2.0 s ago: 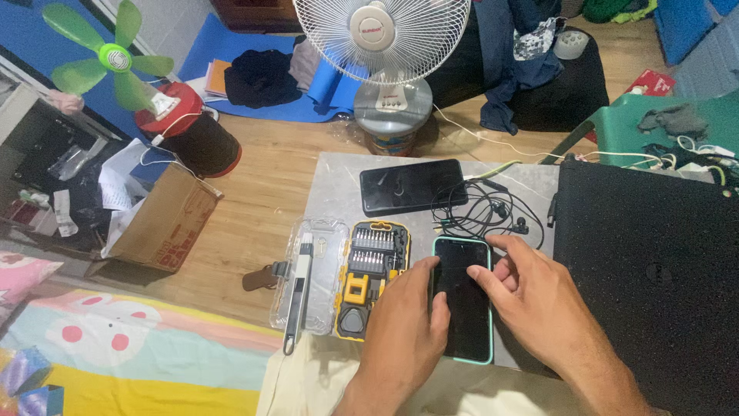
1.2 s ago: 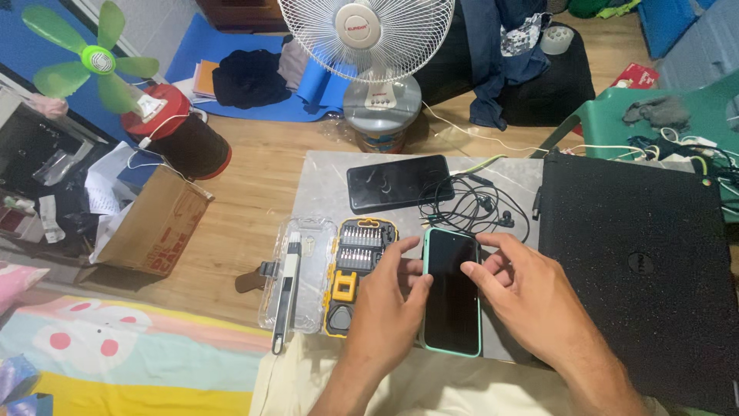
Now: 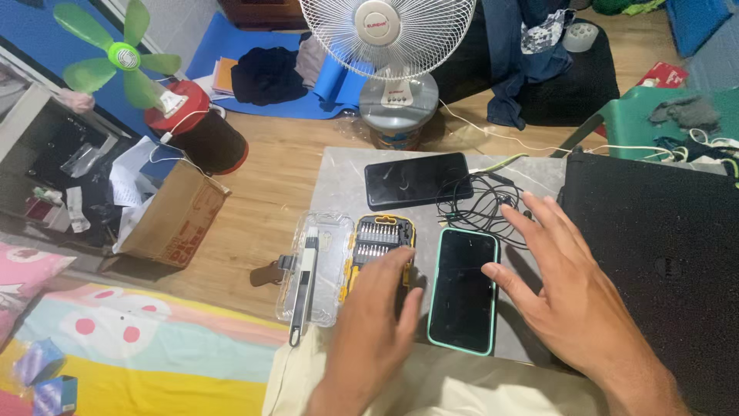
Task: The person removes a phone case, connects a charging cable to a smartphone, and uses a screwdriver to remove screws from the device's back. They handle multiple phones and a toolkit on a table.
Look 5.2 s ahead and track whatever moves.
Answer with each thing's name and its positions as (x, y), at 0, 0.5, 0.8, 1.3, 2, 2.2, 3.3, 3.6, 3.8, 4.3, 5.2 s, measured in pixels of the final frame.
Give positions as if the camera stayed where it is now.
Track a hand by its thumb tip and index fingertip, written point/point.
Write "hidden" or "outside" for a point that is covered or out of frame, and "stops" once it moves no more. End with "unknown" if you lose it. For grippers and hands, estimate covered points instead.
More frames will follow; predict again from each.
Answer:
phone in mint green case: (464, 290) (464, 290) (464, 290) (464, 288) (467, 287) (467, 285) (480, 288) (484, 293) (486, 296) (477, 292) (489, 285)
left hand: (415, 293)/(407, 251) (373, 284)/(344, 231) (355, 281)/(331, 238) (413, 336)/(405, 302) (412, 329)/(401, 295) (418, 320)/(408, 291) (460, 302)/(440, 255) (461, 303)/(441, 252) (463, 301)/(446, 249) (450, 301)/(446, 249) (462, 296)/(451, 248)
right hand: (491, 271)/(508, 209) (467, 278)/(486, 211) (464, 284)/(485, 219) (441, 356)/(441, 267) (450, 355)/(449, 259) (446, 344)/(465, 253) (492, 291)/(501, 246) (538, 281)/(549, 249) (518, 290)/(524, 258) (525, 286)/(528, 256) (511, 287)/(518, 242)

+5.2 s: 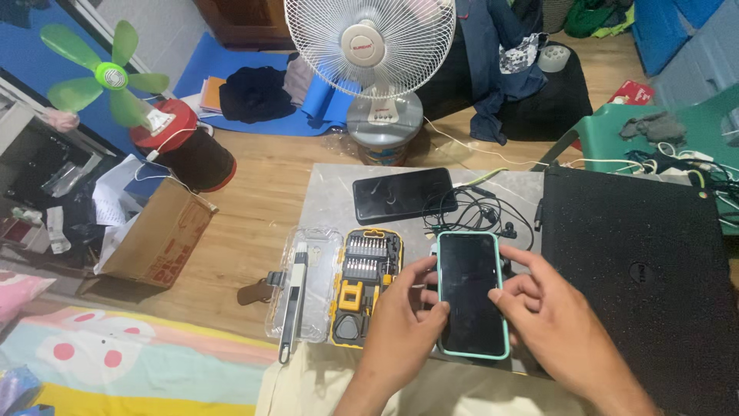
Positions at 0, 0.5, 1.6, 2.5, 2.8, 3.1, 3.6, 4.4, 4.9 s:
left hand: (447, 306)/(436, 260) (450, 303)/(438, 271) (417, 216)/(422, 173) (443, 219)/(430, 164) (443, 222)/(428, 164) (442, 224)/(429, 174) (439, 223)/(433, 180) (442, 221)/(437, 170) (443, 219)/(434, 173)
right hand: (493, 297)/(499, 253) (483, 303)/(497, 248) (453, 217)/(437, 207) (448, 217)/(454, 200) (467, 186)/(468, 171) (461, 198)/(461, 184) stops

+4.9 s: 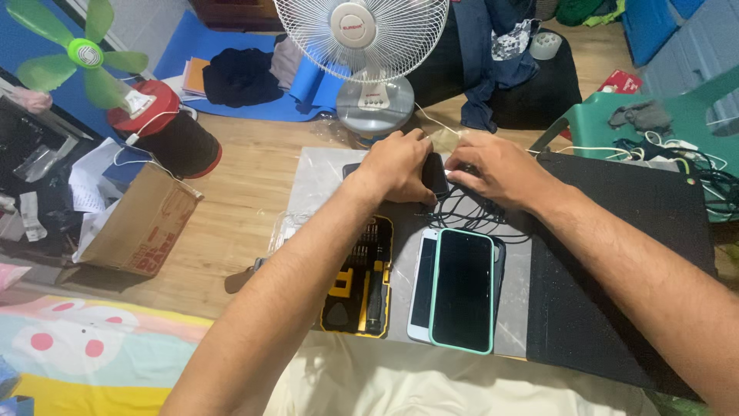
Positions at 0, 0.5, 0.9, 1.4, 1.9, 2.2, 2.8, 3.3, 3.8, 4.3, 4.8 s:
white charging cable: (471, 170) (471, 171) (472, 168) (474, 166) (478, 163) (479, 160) (488, 149) (495, 143) (489, 147) (489, 139) (486, 147)
left hand: (431, 202)/(422, 156) (429, 204)/(424, 156) (428, 203)/(424, 153) (427, 204)/(429, 142) (425, 204)/(419, 153) (425, 205)/(420, 148) (435, 193)/(412, 132) (432, 186)/(408, 130) (437, 193)/(415, 133) stops
right hand: (451, 179)/(454, 168) (450, 179)/(454, 170) (450, 175)/(456, 168) (454, 177)/(456, 168) (458, 170)/(459, 162) (464, 167)/(461, 158) (465, 160)/(461, 148) (471, 152)/(460, 134) (462, 158)/(461, 145) (461, 153)/(457, 138) (459, 158)/(457, 136)

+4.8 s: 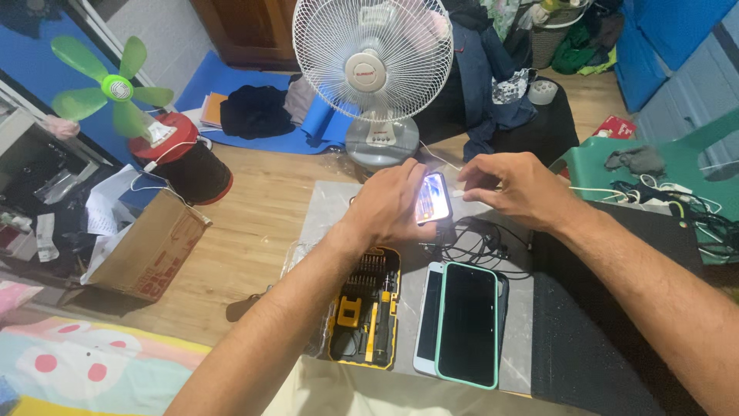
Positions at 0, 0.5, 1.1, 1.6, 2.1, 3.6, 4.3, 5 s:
white charging cable: (491, 188) (490, 189) (490, 191) (492, 193) (492, 197) (471, 201) stops
left hand: (442, 229)/(423, 176) (442, 228)/(421, 176) (446, 231)/(425, 178) (446, 230)/(424, 180) (441, 231)/(434, 175) (430, 235)/(415, 188) (422, 239)/(418, 182) (419, 238)/(411, 193)
right hand: (466, 198)/(464, 177) (465, 196)/(464, 177) (465, 196)/(463, 178) (464, 201)/(460, 184) (465, 201)/(462, 183) (447, 235)/(436, 153) (445, 233)/(437, 156) (445, 238)/(437, 179)

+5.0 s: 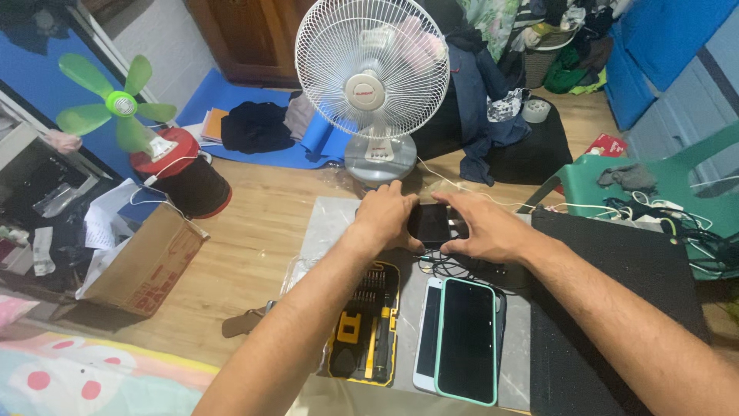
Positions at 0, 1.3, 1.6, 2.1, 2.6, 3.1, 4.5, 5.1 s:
phone in mint green case: (468, 341) (468, 341) (466, 335) (464, 338) (464, 338) (461, 333) (393, 307) (399, 308)
left hand: (417, 251)/(409, 208) (476, 342)/(465, 281) (472, 348)/(462, 289) (469, 366)/(452, 306) (463, 354)/(442, 306) (453, 343)/(440, 316) (384, 328)/(378, 293) (388, 328)/(381, 292)
right hand: (443, 251)/(435, 194) (524, 340)/(539, 275) (533, 354)/(548, 293) (496, 393)/(512, 337) (488, 397)/(502, 337) (497, 379)/(513, 323) (488, 378)/(496, 352) (473, 396)/(480, 385)

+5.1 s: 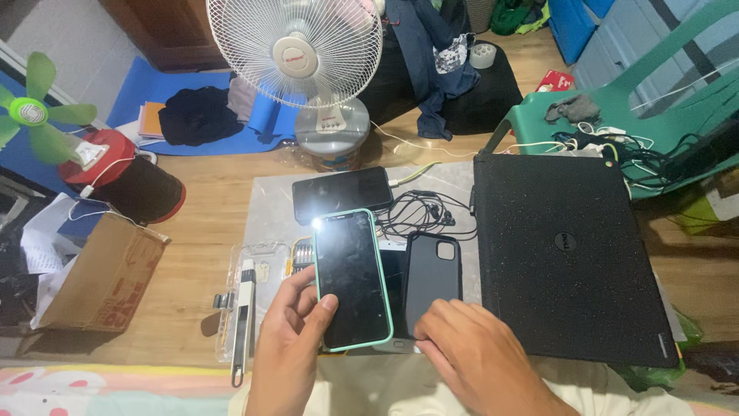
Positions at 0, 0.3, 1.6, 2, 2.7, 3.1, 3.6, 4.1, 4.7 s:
phone in mint green case: (352, 280) (358, 280) (371, 273) (368, 275) (367, 271) (365, 268) (366, 269) (376, 275) (418, 259)
dark gray phone case: (434, 285) (448, 289) (510, 262) (510, 262) (510, 262) (510, 262) (510, 262) (510, 262) hidden
white smartphone: (398, 294) (398, 294) (398, 294) (401, 299) (415, 306) (435, 302) (517, 251) (517, 254) (515, 258)
left hand: (332, 301)/(325, 266) (337, 301)/(331, 267) (347, 290)/(344, 261) (345, 293)/(340, 262) (345, 287)/(342, 257) (343, 284)/(339, 257) (343, 284)/(341, 257) (353, 292)/(351, 262) (399, 276)/(393, 246)
right hand: (421, 350)/(427, 338) (451, 351)/(455, 337) (477, 326)/(485, 296) (374, 378)/(374, 297) (437, 365)/(392, 328) (466, 358)/(414, 318) (526, 298)/(492, 245) (511, 310)/(489, 255) (502, 313)/(488, 243)

